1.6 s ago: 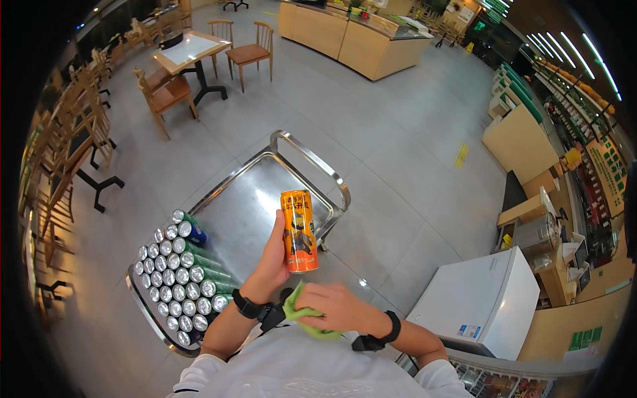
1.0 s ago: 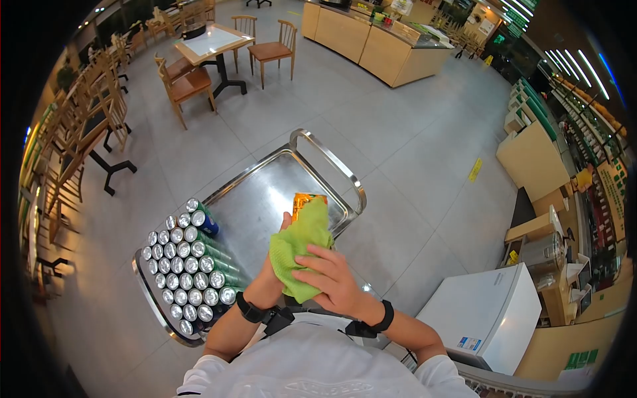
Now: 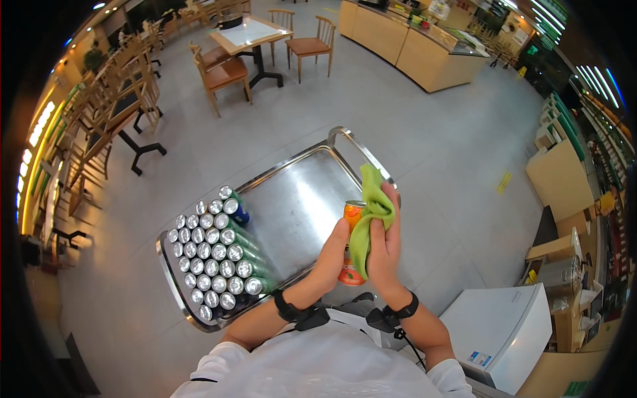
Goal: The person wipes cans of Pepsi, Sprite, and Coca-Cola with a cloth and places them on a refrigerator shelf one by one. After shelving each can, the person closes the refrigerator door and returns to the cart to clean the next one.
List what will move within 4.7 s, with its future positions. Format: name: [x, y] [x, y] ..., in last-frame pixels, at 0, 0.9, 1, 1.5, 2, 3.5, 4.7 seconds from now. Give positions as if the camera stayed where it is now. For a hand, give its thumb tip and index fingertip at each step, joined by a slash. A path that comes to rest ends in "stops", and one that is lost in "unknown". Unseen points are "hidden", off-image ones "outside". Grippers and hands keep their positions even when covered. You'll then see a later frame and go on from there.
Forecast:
orange soda can: [352, 244] [345, 246] [334, 234] [353, 256] [362, 220] [397, 366] outside
green cloth: [370, 217] [360, 224] [350, 238] [380, 221] [376, 253] outside outside
left hand: [337, 220]/[360, 222] [337, 218]/[360, 221] [323, 211]/[350, 214] [342, 227]/[363, 231] [353, 221]/[378, 223] [403, 345]/[413, 355] outside/[425, 393]
right hand: [373, 220]/[386, 188] [362, 227]/[366, 199] [353, 245]/[357, 212] [388, 229]/[393, 196] [369, 272]/[392, 241] outside outside

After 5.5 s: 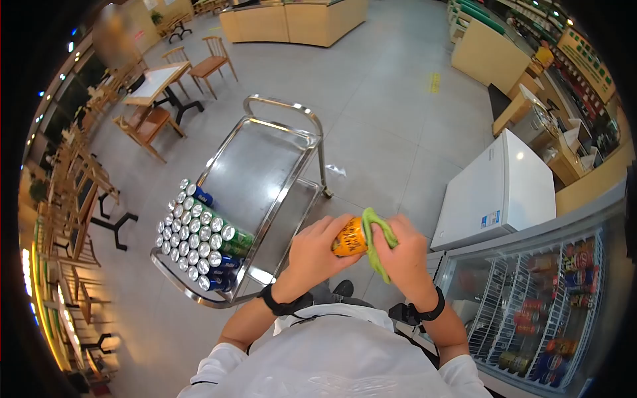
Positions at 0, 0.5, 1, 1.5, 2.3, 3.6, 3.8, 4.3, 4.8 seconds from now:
orange soda can: [346, 239] [349, 242] [361, 258] [347, 249] [262, 179] [375, 144] [415, 155] [440, 155] [446, 116]
green cloth: [377, 240] [385, 251] [411, 221] [366, 233] [320, 157] [266, 183] [266, 183] hidden hidden
glass refrigerator door: [527, 308] [527, 308] [527, 308] [527, 308] [527, 308] [527, 308] [527, 308] [567, 316] [563, 304]
left hand: [358, 251]/[351, 219] [360, 256]/[355, 224] [363, 278]/[368, 245] [352, 276]/[358, 242] [276, 195]/[284, 177] [365, 131]/[377, 144] [405, 139]/[414, 155] [435, 141]/[438, 157] [441, 106]/[449, 121]
right hand: [373, 231]/[377, 224] [385, 225]/[376, 234] [416, 207]/[414, 206] [363, 242]/[367, 228] [315, 147]/[319, 149] [466, 247]/[470, 245] [495, 235]/[502, 229] [518, 228]/[520, 230] [504, 222]/[504, 226]

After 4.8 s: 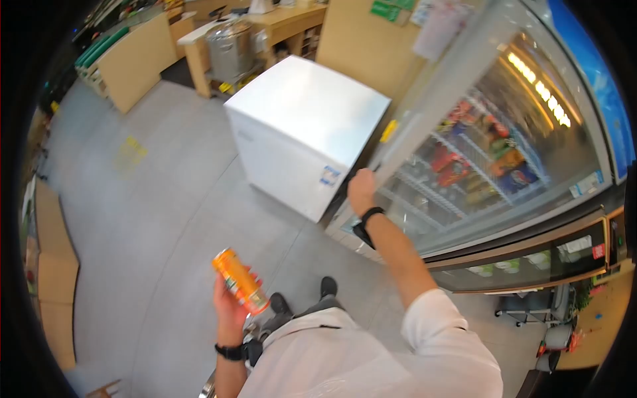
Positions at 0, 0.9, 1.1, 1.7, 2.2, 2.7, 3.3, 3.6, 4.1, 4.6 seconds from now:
orange soda can: [240, 282] [307, 254] [330, 249] [432, 199] [485, 156] [487, 124] [470, 113] stops
glass refrigerator door: [478, 159] [499, 298] [497, 305] [540, 286] [540, 286] [540, 286] [540, 286] [540, 286] [540, 286] [536, 297]
left hand: [216, 274]/[238, 263] [292, 235]/[314, 235] [316, 228]/[339, 226] [440, 201]/[428, 185] [440, 190]/[432, 177] [370, 209]/[364, 203] [365, 223]/[359, 218] [373, 225]/[368, 221] [372, 275]/[374, 274] [381, 307]/[386, 302]
right hand: [356, 185]/[359, 184] [392, 342]/[399, 346] [409, 349]/[413, 353] [429, 223]/[436, 199] [491, 156]/[481, 157] [488, 134]/[488, 129] [466, 133]/[472, 127] [491, 150]/[499, 143] outside [520, 394]/[525, 381]

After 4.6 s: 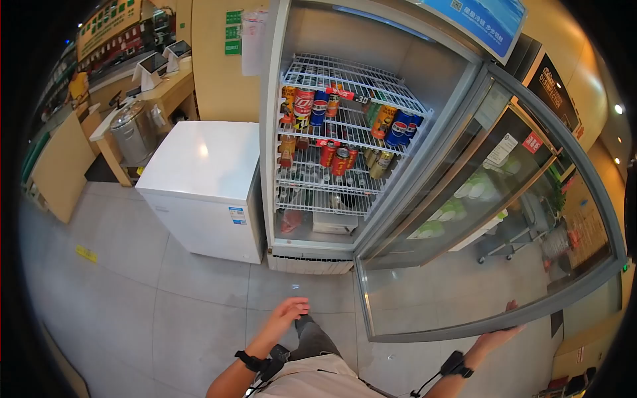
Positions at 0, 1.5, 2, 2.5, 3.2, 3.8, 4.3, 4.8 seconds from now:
glass refrigerator door: [488, 224] [351, 108] [309, 146] hidden hidden hidden hidden hidden
left hand: [298, 306]/[305, 301] [253, 159]/[259, 158] [249, 260]/[249, 260] outside outside outside outside outside
right hand: [523, 323]/[521, 306] [332, 226]/[328, 221] [277, 253]/[270, 252] outside outside outside outside outside

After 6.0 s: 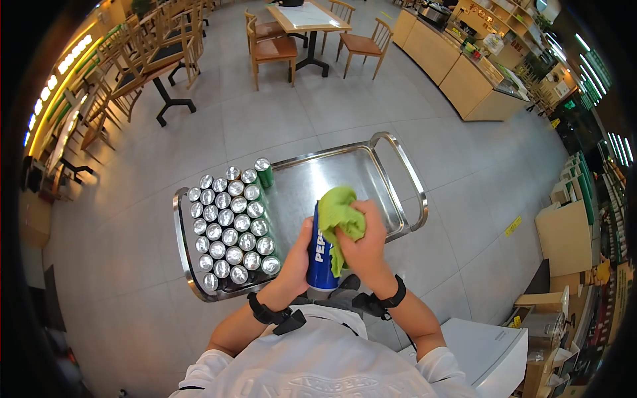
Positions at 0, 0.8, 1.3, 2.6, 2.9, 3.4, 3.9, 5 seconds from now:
green cloth: [340, 221] [305, 274] [312, 268] [318, 277] [326, 236] [334, 216] [320, 279] [349, 260]
blue Pepsi can: [322, 249] [304, 226] [307, 228] [309, 239] [313, 245] [314, 250] [292, 214] [298, 211]
left hand: [305, 221]/[328, 222] [276, 207]/[304, 212] [285, 215]/[314, 227] [299, 223]/[321, 227] [303, 219]/[328, 219] [300, 217]/[326, 218] [286, 186]/[304, 194] [286, 188]/[310, 190]
right hand: [336, 228]/[350, 208] [303, 287]/[309, 269] [307, 276]/[320, 258] [319, 287]/[331, 269] [332, 241]/[351, 227] [336, 213]/[349, 208] [320, 283]/[327, 267] [352, 237]/[361, 229]

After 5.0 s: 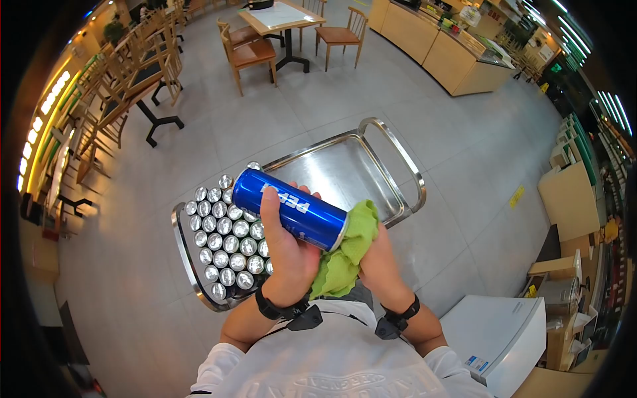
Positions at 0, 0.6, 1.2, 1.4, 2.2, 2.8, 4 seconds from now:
green cloth: [348, 251] [314, 234] [353, 249] [379, 237] [334, 241] [352, 252] [322, 266]
blue Pepsi can: [291, 209] [297, 189] [319, 215] [305, 213] [303, 243] [310, 230] [304, 234]
left hand: [266, 188]/[292, 186] [286, 182]/[322, 181] [353, 235]/[321, 186] [334, 233]/[309, 191] [323, 261]/[318, 225] [315, 236]/[309, 211] [325, 254]/[329, 224]
right hand: [343, 227]/[352, 218] [332, 249]/[324, 225] [359, 219]/[341, 217] [391, 215]/[373, 211] [340, 262]/[329, 237] [353, 249]/[350, 228] [330, 286]/[322, 264]

